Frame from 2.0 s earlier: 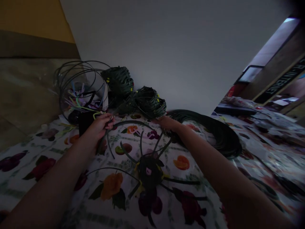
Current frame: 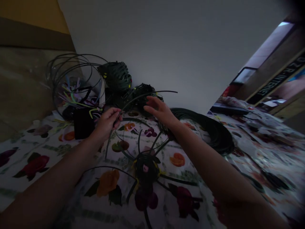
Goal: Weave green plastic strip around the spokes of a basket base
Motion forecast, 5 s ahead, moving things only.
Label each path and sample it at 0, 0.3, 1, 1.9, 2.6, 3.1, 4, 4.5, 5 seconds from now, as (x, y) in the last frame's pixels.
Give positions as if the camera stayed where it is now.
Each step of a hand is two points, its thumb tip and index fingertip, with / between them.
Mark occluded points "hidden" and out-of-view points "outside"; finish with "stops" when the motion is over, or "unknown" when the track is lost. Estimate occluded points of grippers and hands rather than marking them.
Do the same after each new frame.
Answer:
long green plastic strip: (136, 99) (139, 99) (145, 105) (142, 116) (145, 121) (143, 123) (144, 127) (143, 130) (145, 127)
left hand: (121, 114)/(121, 113) (124, 114)/(124, 115) (126, 115)/(127, 113) (127, 121)/(129, 118) (131, 128)/(130, 125) (129, 128)/(128, 129) (133, 135)/(134, 133) (135, 138)/(134, 139) (130, 132)/(130, 131)
right hand: (145, 107)/(145, 99) (154, 96)/(151, 94) (160, 95)/(158, 99) (158, 114)/(154, 115) (157, 116)/(154, 121) (156, 117)/(154, 121) (156, 119)/(153, 122) (156, 124)/(151, 124) (158, 119)/(156, 121)

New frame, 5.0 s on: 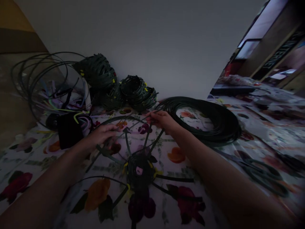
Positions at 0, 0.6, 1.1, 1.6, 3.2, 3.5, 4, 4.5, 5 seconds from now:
green woven basket base with spokes: (140, 171) (140, 171) (140, 171) (140, 171) (140, 171) (140, 171) (131, 186) stops
long green plastic strip: (136, 124) (136, 119) (139, 116) (151, 107) (153, 110) (161, 126) (175, 121) (165, 115) (187, 99)
left hand: (119, 133)/(120, 131) (116, 128)/(115, 128) (117, 135)/(116, 133) (105, 113)/(110, 118) (118, 111)/(116, 115) (128, 127)/(128, 129) (142, 138)/(139, 138) (135, 133)/(132, 135) (134, 131)/(132, 134)
right hand: (148, 113)/(147, 116) (154, 108)/(155, 111) (157, 106)/(157, 109) (165, 97)/(163, 101) (174, 105)/(171, 111) (167, 119)/(163, 122) (142, 118)/(140, 122) (132, 119)/(129, 122) (136, 116)/(136, 120)

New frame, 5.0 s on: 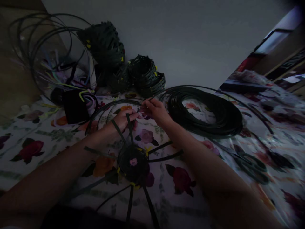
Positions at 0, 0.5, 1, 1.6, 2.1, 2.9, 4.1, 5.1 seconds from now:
green woven basket base with spokes: (133, 162) (133, 165) (132, 166) (132, 167) (131, 170) (126, 167) stops
long green plastic strip: (203, 87) (205, 70) (217, 59) (195, 82) (189, 89) (182, 85) (183, 86) (187, 79)
left hand: (141, 114)/(139, 117) (141, 115)/(138, 117) (142, 117)/(140, 119) (141, 118)/(138, 122) (141, 121)/(138, 126) (139, 117)/(136, 120) stops
right hand: (144, 100)/(144, 104) (147, 95)/(147, 100) (144, 97)/(144, 103) (144, 114)/(147, 118) (146, 115)/(142, 116) (138, 115)/(139, 115) (137, 112)/(139, 115) (139, 113)/(138, 111)

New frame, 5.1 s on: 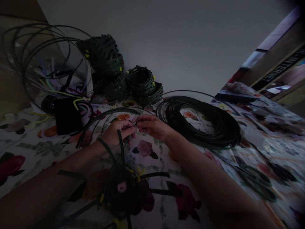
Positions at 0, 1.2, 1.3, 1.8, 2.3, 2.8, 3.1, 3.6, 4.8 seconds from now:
green woven basket base with spokes: (122, 187) (122, 188) (121, 188) (121, 188) (118, 193) (117, 194) (116, 194) (118, 193) (119, 195)
long green plastic strip: (186, 90) (186, 97) (185, 98) (196, 88) (191, 87) (182, 94) (190, 90) (197, 94) (202, 99)
left hand: (139, 129)/(136, 133) (138, 130)/(135, 134) (138, 130)/(135, 134) (136, 123)/(135, 128) (138, 132)/(135, 136) (139, 134)/(134, 137) (115, 105)/(114, 111) (112, 110)/(112, 107) (133, 128)/(132, 127)
right hand: (138, 124)/(136, 121) (137, 122)/(138, 124) (136, 125)/(137, 125) (137, 124)/(139, 125) (136, 127)/(137, 127) (136, 128)/(138, 128) (137, 127)/(139, 128) (138, 127)/(139, 128) (138, 129)/(137, 126)

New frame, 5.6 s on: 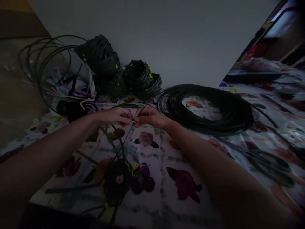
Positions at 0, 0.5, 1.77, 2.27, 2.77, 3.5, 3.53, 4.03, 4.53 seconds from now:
green woven basket base with spokes: (119, 179) (121, 176) (126, 198) (128, 193) (127, 190) (123, 177) stops
long green plastic strip: (188, 85) (187, 86) (192, 55) (194, 52) (193, 59) (200, 67) (200, 68) (193, 81) (190, 79)
right hand: (136, 121)/(136, 119) (135, 119)/(136, 118) (140, 126)/(138, 121) (139, 124)/(137, 120) (138, 124)/(137, 120) (136, 117)/(138, 114) stops

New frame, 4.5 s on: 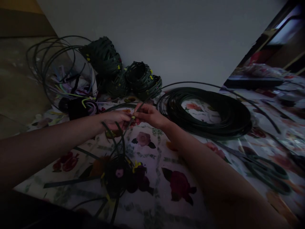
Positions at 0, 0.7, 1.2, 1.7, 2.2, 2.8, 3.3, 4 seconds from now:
green woven basket base with spokes: (119, 173) (118, 178) (119, 178) (116, 189) (117, 187) (117, 179) (116, 179) (115, 180)
long green plastic strip: (188, 81) (200, 78) (202, 70) (204, 72) (204, 77) (203, 78) (193, 85) (191, 87)
left hand: (136, 122)/(136, 118) (138, 122)/(134, 123) (134, 127)/(134, 125) unknown
right hand: (134, 115)/(136, 114) (134, 118)/(136, 116) (136, 118)/(135, 115) (137, 124)/(136, 119) (135, 121)/(134, 118) (135, 115)/(136, 115) (134, 116)/(134, 116) (133, 118)/(133, 117)

